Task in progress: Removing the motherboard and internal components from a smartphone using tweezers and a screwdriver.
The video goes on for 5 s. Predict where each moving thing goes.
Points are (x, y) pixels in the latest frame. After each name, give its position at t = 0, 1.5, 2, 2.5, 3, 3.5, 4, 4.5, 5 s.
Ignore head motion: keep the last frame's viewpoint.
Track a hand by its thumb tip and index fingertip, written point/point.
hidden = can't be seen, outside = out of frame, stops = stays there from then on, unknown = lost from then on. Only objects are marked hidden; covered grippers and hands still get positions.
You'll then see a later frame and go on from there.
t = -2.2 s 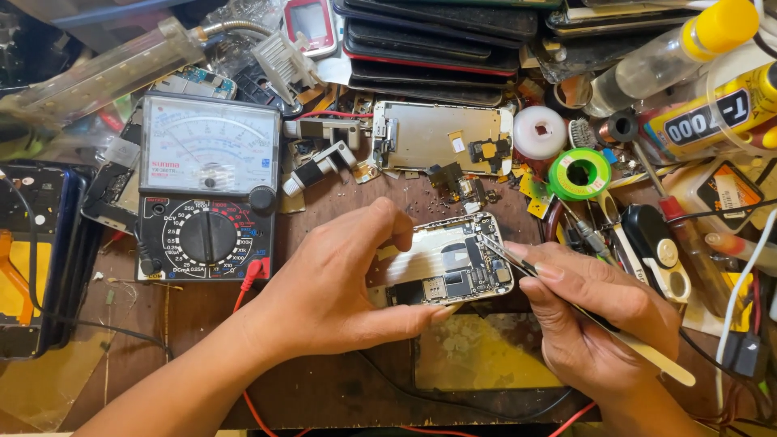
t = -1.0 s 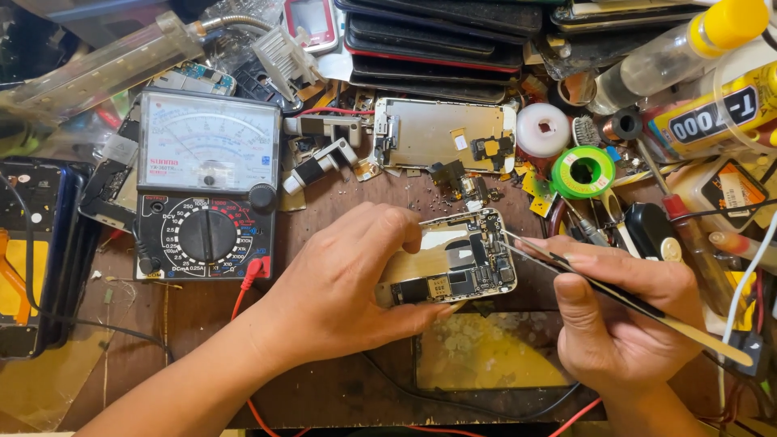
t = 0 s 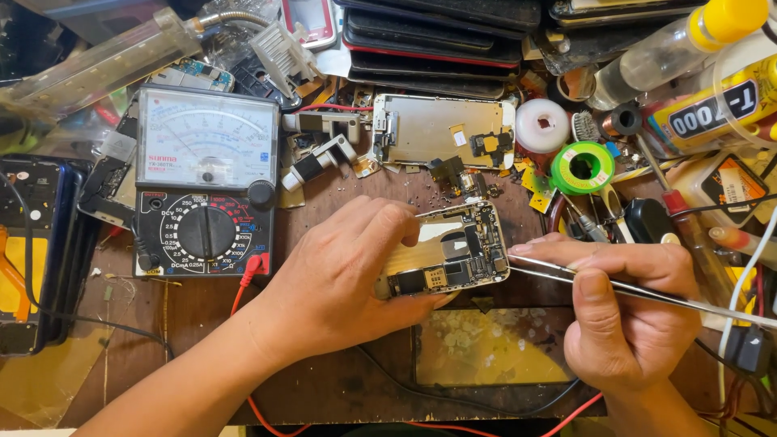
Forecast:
open smartphone chassis: (441, 252) (443, 235) (446, 241) (450, 238) (445, 235) (450, 233) (450, 212) (466, 223) (489, 278)
metal tweezers: (643, 293) (613, 299) (611, 314) (573, 316) (556, 327) (577, 325) (600, 316) (542, 305) (599, 231)
smartphone motherboard: (446, 274) (455, 254) (457, 259) (460, 256) (455, 251) (459, 250) (471, 232) (497, 213) (468, 240)
left hand: (439, 295)/(407, 246) (426, 288)/(415, 233) (427, 289)/(418, 231) (434, 280)/(422, 231) (432, 272)/(420, 228) (434, 274)/(421, 233) (447, 274)/(424, 218) (456, 390)/(445, 223) (440, 344)/(427, 194)
right hand: (587, 274)/(594, 257) (543, 282)/(559, 261) (544, 305)/(564, 277) (506, 298)/(518, 279) (494, 304)/(500, 286) (510, 308)/(519, 286) (567, 312)/(573, 278) (474, 291)/(520, 243) (532, 236)/(538, 209)

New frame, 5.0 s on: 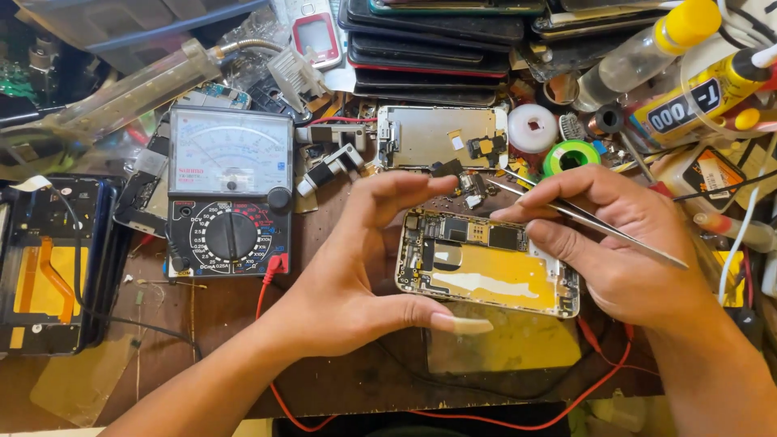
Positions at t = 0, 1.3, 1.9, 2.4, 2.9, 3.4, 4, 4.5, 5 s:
open smartphone chassis: (488, 263) (460, 235) (458, 223) (455, 223) (445, 223) (440, 217) (438, 215) (441, 216) (443, 224)
metal tweezers: (585, 218) (612, 221) (621, 224) (611, 245) (585, 253) (563, 269) (557, 273) (588, 262) (607, 250)
smartphone motherboard: (467, 231) (441, 207) (440, 197) (433, 198) (426, 198) (420, 195) (418, 192) (421, 191) (425, 197)
left hand: (446, 318)/(428, 189) (453, 279)/(428, 186) (448, 264)/(422, 179) (442, 260)/(418, 180) (435, 256)/(412, 179) (427, 246)/(404, 177) (424, 247)/(398, 178) (428, 246)/(404, 181) (426, 251)/(400, 189)
right hand: (526, 227)/(529, 202) (607, 220)/(598, 176) (592, 212)/(578, 178) (551, 234)/(554, 214) (530, 238)/(517, 222) (519, 255)/(498, 233) (512, 247)/(489, 233) (547, 244)/(525, 225) (564, 240)/(556, 214)

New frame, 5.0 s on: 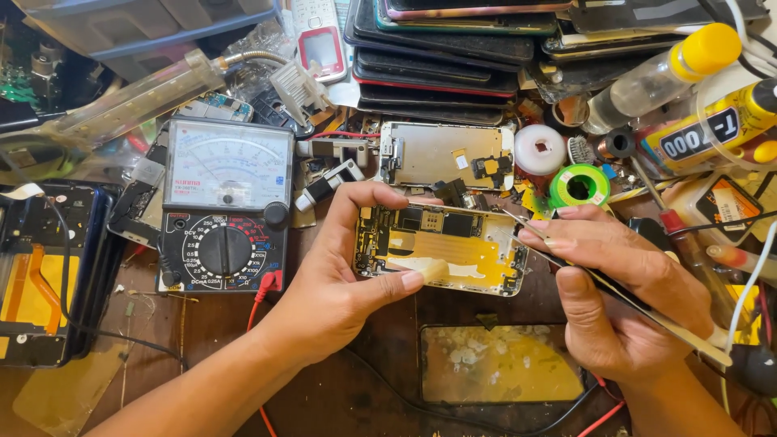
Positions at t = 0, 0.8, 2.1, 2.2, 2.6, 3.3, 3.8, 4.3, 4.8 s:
open smartphone chassis: (441, 249) (445, 249) (432, 308) (431, 308) (433, 304) (437, 297) (436, 295) stops
metal tweezers: (614, 288) (664, 260) (555, 297) (555, 297) (555, 297) (555, 297) (555, 297) (555, 297) hidden
green precision screwdriver: hidden hidden (614, 294) (613, 294) (622, 305) (607, 275) (587, 237) (564, 216) (536, 231)
smartphone motherboard: (424, 220) (424, 218) (428, 282) (427, 282) (427, 279) (429, 274) (428, 271) stops
left hand: (422, 276)/(398, 210) (425, 279)/(401, 202) (424, 360)/(420, 265) (423, 362)/(419, 266) (430, 365)/(413, 268) (432, 359)/(413, 267) (435, 356)/(413, 264) (437, 352)/(414, 253) (439, 350)/(418, 255)
right hand: (568, 273)/(560, 244) (634, 266)/(681, 245) (617, 309)/(638, 301) (618, 310)/(640, 307) (627, 322)/(648, 326) unknown

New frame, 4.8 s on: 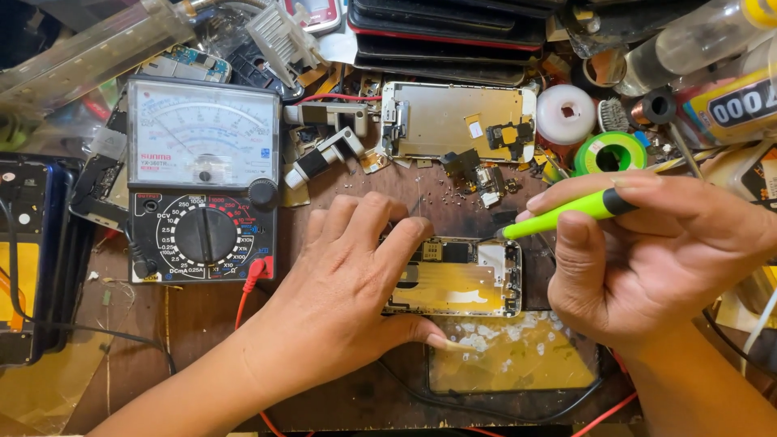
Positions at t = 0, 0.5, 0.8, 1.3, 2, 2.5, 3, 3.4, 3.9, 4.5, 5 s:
green precision screwdriver: (563, 215) (556, 223) (537, 236) (539, 231) (532, 229) (520, 231) (522, 226) (522, 218) (520, 226) (514, 213) (554, 199)
right hand: (578, 201)/(654, 186) (566, 213)/(615, 184) (519, 281)/(591, 219) (530, 260)/(590, 204) (510, 245)/(571, 197) (523, 251)/(551, 188) (508, 235)/(548, 193) (527, 228)/(552, 178) (507, 259)/(550, 182) (518, 229)/(539, 168) (528, 218)/(610, 159)

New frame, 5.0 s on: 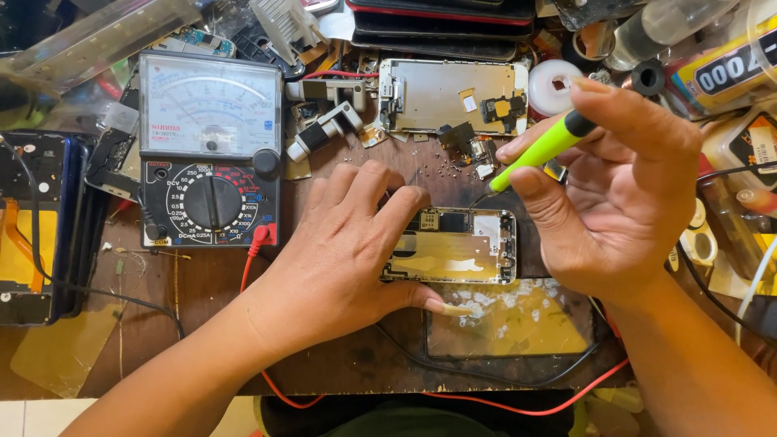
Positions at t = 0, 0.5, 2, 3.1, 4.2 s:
green precision screwdriver: (538, 152) (555, 133) (536, 140) (728, 240) (675, 229)
left hand: (444, 307)/(419, 212) (454, 303)/(414, 194) (458, 302)/(428, 208) (442, 306)/(428, 224) (452, 291)/(423, 213)
right hand: (515, 175)/(586, 106) (519, 131)/(631, 81) (502, 141)/(606, 98) (693, 229)/(744, 248) (574, 251)/(585, 254)

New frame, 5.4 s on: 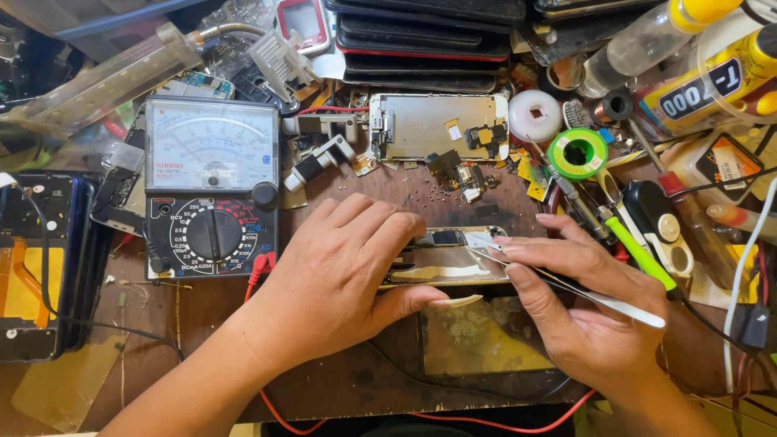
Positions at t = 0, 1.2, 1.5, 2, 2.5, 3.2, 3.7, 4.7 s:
metal tweezers: (566, 284) (547, 294) (550, 295) (660, 242) (615, 273) hidden hidden hidden
smartphone motherboard: (437, 238) (446, 234) (446, 236) (441, 237) (431, 237) (416, 243) (426, 227) (428, 234)
left hand: (452, 298)/(412, 240) (451, 310)/(424, 234) (425, 245)/(418, 235) (429, 247)/(419, 237) (425, 247)/(411, 232) (402, 245)/(415, 233) (412, 321)/(394, 198) (404, 297)/(386, 206)
right hand: (516, 264)/(512, 253) (503, 282)/(495, 262) (504, 280)/(495, 258) (620, 230)/(630, 229) (596, 262)/(604, 244) (458, 235)/(434, 245) (446, 233)/(446, 219) (458, 237)/(460, 225)

